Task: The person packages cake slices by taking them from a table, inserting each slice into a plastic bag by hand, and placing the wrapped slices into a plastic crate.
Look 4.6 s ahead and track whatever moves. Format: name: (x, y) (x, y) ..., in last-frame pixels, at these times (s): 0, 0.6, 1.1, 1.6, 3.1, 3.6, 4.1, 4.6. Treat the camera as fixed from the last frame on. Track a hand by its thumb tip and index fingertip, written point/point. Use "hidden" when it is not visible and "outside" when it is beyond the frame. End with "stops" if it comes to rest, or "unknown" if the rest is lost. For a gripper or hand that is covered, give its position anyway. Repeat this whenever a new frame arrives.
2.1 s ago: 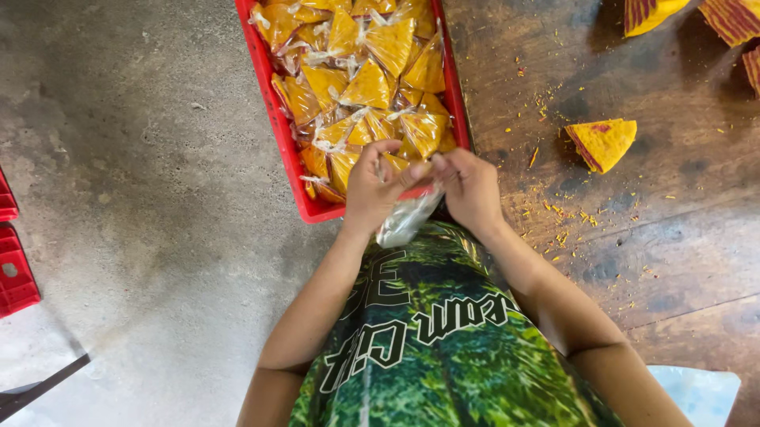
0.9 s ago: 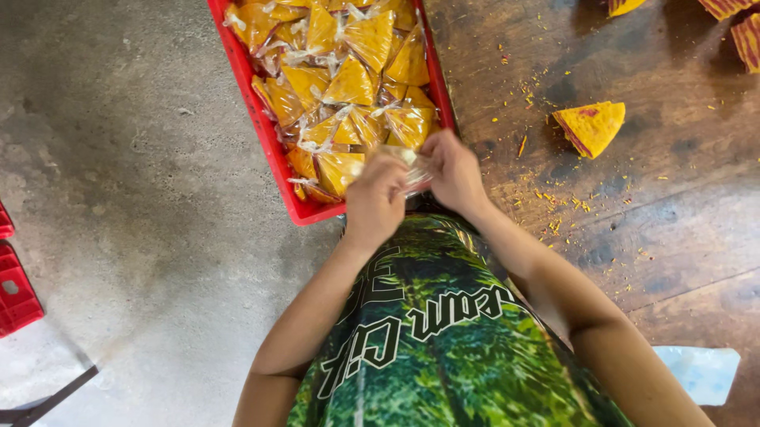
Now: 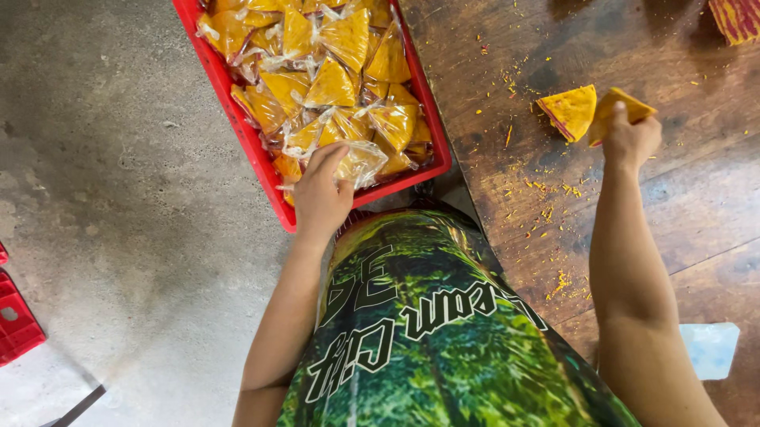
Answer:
yellow cake slice: (617, 114) (389, 174) (363, 171) (380, 131) hidden (387, 190) hidden hidden
clear plastic bag: (360, 163) (388, 154) (381, 180) (390, 138) (390, 201) (390, 182) hidden hidden
clear plastic bag: hidden hidden hidden hidden hidden hidden (374, 191) (396, 166)
bunch of clear plastic bags: hidden (378, 218) (282, 220) (292, 196) hidden (301, 219) (365, 229) hidden
left hand: (340, 180)/(343, 145) (375, 172)/(373, 140) (366, 188)/(353, 165) (383, 167)/(376, 163) (409, 208)/(400, 196) (374, 193)/(365, 187) (369, 172)/(354, 151) (397, 182)/(393, 188)
right hand: (618, 100)/(628, 104) (388, 180)/(387, 156) (397, 199)/(414, 186) (412, 140)/(412, 131) (392, 183)/(397, 178) (386, 149)/(377, 151) (389, 163)/(393, 166) (421, 159)/(424, 136)

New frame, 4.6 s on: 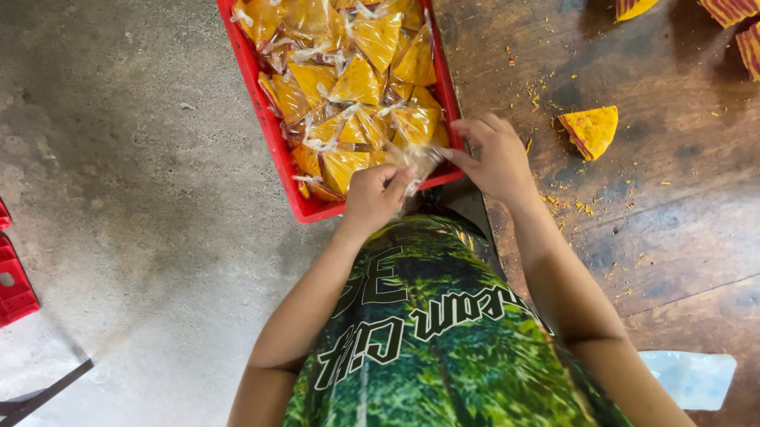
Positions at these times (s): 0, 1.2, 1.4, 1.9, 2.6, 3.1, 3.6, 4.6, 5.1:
yellow cake slice: (591, 128) (593, 122) (612, 136) (644, 110) (411, 165) (371, 161) (417, 212) (423, 231) (415, 220)
clear plastic bag: (416, 164) (389, 161) (391, 162) (397, 158) (402, 150) (379, 157) (413, 190) (414, 222) (396, 187)
bunch of clear plastic bags: hidden hidden hidden hidden (335, 212) (288, 201) (337, 225) hidden hidden
left hand: (415, 180)/(410, 186) (366, 181)/(371, 146) (369, 180)/(373, 147) (375, 179)/(381, 142) (397, 179)/(404, 139) (365, 182)/(358, 143) (388, 207)/(393, 187) (407, 200)/(406, 170) (393, 184)/(393, 176)
right hand: (442, 158)/(446, 135) (571, 130)/(610, 103) (608, 120)/(623, 114) (664, 91)/(661, 91) (409, 172)/(403, 146) (403, 194)/(405, 177) (414, 165)/(412, 155) (396, 202)/(396, 199) (401, 177)/(397, 172)

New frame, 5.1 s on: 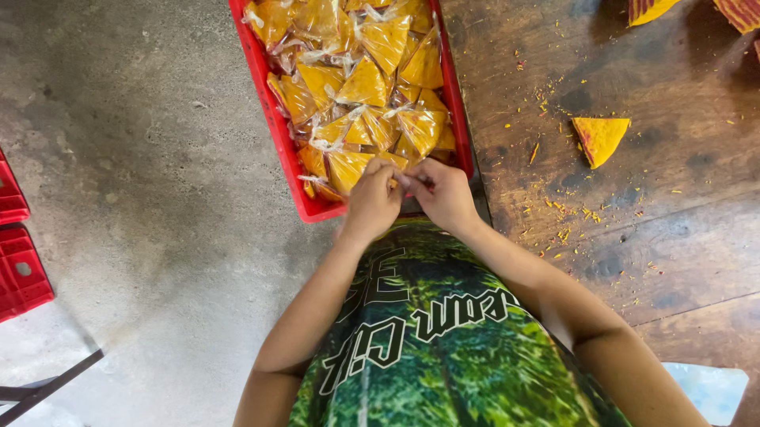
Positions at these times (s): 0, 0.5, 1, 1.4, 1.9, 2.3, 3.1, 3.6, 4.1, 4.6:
yellow cake slice: (600, 138) (600, 138) (600, 138) (600, 138) (600, 138) (600, 138) (675, 134) (489, 116) (416, 177) (393, 169)
clear plastic bag: (405, 185) (416, 202) hidden hidden hidden hidden hidden hidden hidden hidden
clear plastic bag: hidden hidden (405, 191) (423, 184) (420, 169) (393, 153) (388, 150) (402, 163) (409, 185) (412, 175)
bunch of clear plastic bags: hidden (324, 189) (394, 220) (393, 227) hidden hidden hidden hidden hidden (301, 194)
left hand: (402, 183)/(402, 174) (409, 187)/(402, 184) (408, 168)/(386, 136) (413, 191)/(412, 192) (398, 169)/(391, 172) (378, 176)/(383, 140) (371, 168)/(376, 134) (393, 175)/(394, 138) (410, 195)/(412, 144) (397, 188)/(383, 163)
right hand: (411, 175)/(407, 171) (414, 165)/(400, 167) (421, 164)/(420, 162) (446, 157)/(450, 139) (445, 174)/(447, 162) (527, 126)/(527, 127) (672, 148)/(694, 141) (501, 141)/(522, 130) (418, 189)/(412, 167) (433, 186)/(446, 182)

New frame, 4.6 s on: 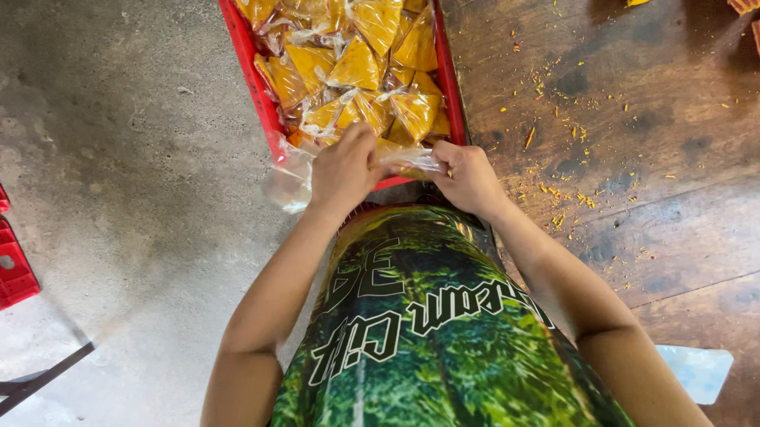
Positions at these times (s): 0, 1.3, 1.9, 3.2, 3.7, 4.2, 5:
yellow cake slice: (386, 152) (413, 205) hidden (377, 114) stops
yellow cake slice: hidden hidden hidden hidden hidden outside (552, 55)
stack of yellow cake slices: outside outside outside outside outside outside (556, 62)
clear plastic bag: (406, 160) (405, 193) (403, 187) (377, 110) stops
clear plastic bag: hidden hidden hidden (424, 157) (445, 122) (356, 162) (392, 152)
left hand: (391, 172)/(376, 147) (413, 190)/(419, 168) (409, 187)/(405, 178) (401, 158)/(391, 167) (423, 140)/(426, 136) (342, 184)/(336, 156) (372, 169)/(374, 143)
right hand: (428, 170)/(441, 165) (411, 190)/(407, 185) (403, 172)/(408, 169) (445, 123)/(457, 101) (451, 132)/(451, 112) outside (551, 61)/(601, 25)

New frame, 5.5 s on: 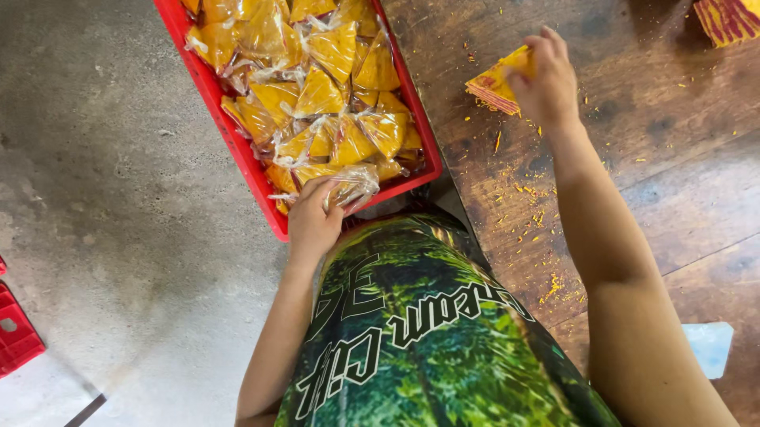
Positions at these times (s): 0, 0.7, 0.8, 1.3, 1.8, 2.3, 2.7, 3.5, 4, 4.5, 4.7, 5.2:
yellow cake slice: (506, 71) (554, 62) (505, 63) (351, 202) (382, 250) (357, 171) (363, 253) (375, 229) (286, 72) stops
clear plastic bag: (354, 186) (357, 187) (356, 186) (353, 205) (363, 228) (359, 188) (360, 246) (354, 223) (287, 69) stops
clear plastic bag: hidden hidden hidden hidden hidden hidden hidden hidden hidden (343, 221) (365, 211) (355, 177)
bunch of clear plastic bags: hidden hidden hidden (288, 241) (309, 271) (331, 251) (330, 264) (331, 251) (331, 243) (341, 242) (360, 234) hidden
left hand: (337, 205)/(336, 180) (338, 204)/(340, 176) (342, 200)/(344, 167) (351, 207)/(350, 165) (353, 233)/(352, 184) (359, 208)/(361, 219) (349, 212)/(346, 211) (376, 226)/(363, 211) (314, 194)/(321, 192) (330, 174)/(330, 182) (360, 182)/(345, 174) (375, 206)/(366, 205)
right hand: (515, 71)/(530, 44) (576, 69)/(584, 72) (525, 83)/(541, 75) (367, 206)/(363, 184) (371, 200)/(377, 188) (390, 197)/(385, 198) (379, 228)/(376, 223) (366, 201)/(369, 201) (338, 214)/(331, 186) (350, 215)/(358, 210) (375, 181)/(382, 186) (370, 199)/(368, 190)

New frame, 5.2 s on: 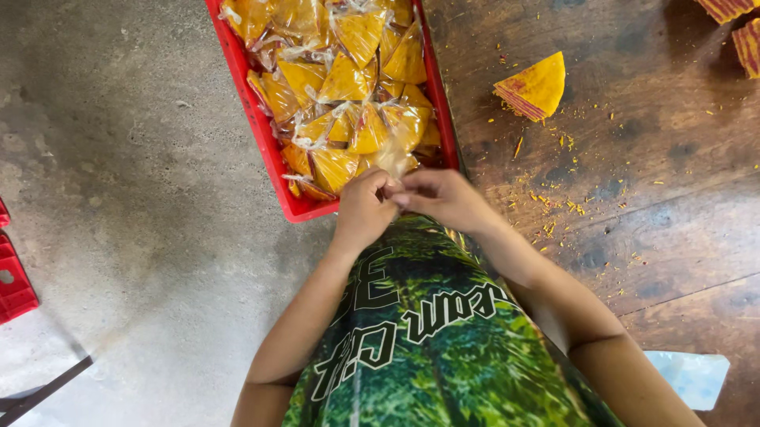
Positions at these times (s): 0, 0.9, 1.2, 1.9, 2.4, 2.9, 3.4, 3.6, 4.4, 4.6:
yellow cake slice: (534, 82) (538, 83) (577, 75) (398, 159) (377, 168) (382, 118) (387, 222) (415, 229) (409, 213) (390, 221)
clear plastic bag: (393, 160) (375, 176) (381, 175) (397, 169) (388, 179) (397, 134) (395, 209) (413, 217) (402, 205) (394, 212)
bunch of clear plastic bags: hidden hidden hidden (394, 215) (291, 209) (301, 191) (410, 218) (391, 219) (314, 225) (295, 226)
left hand: (410, 192)/(400, 190) (356, 194)/(358, 166) (359, 192)/(363, 164) (394, 171)/(404, 140) (370, 185)/(350, 169) (383, 170)/(374, 168) (379, 188)/(382, 202) (397, 192)/(398, 183) (402, 203)/(393, 191) (371, 194)/(365, 191)
right hand: (405, 184)/(403, 176) (518, 112)/(543, 66) (560, 89)/(589, 55) (410, 163)/(398, 144) (407, 190)/(419, 184) (418, 142)/(417, 135) (429, 181)/(420, 183) (413, 207)/(409, 202) (388, 188)/(392, 193) (378, 171)/(363, 172)

